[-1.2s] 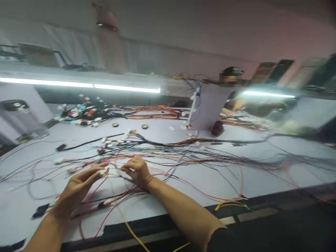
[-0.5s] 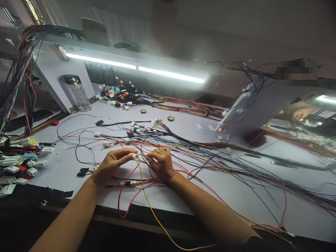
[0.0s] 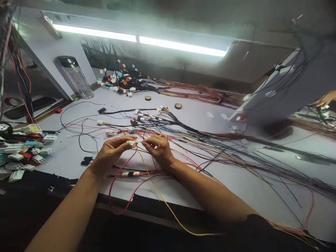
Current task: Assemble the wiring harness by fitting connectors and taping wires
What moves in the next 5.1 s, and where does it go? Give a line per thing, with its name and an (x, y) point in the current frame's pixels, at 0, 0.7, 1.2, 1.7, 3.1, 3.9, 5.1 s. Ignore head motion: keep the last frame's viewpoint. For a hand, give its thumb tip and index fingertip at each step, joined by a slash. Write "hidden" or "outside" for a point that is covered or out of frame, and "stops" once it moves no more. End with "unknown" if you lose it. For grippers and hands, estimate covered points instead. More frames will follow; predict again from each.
white connector with red and yellow wires: (134, 143) (128, 138) (127, 140) (127, 140) (132, 145) (136, 147) (136, 144)
left hand: (131, 145)/(134, 141) (126, 138)/(127, 133) (125, 139)/(128, 135) (125, 140)/(128, 135) (134, 145)/(136, 140) (138, 147)/(140, 146) (136, 146)/(137, 142)
right hand: (142, 144)/(143, 146) (146, 143)/(145, 146) (146, 144)/(144, 146) (147, 142)/(146, 146) (146, 142)/(146, 150) (143, 147)/(145, 155) (143, 145)/(143, 148)

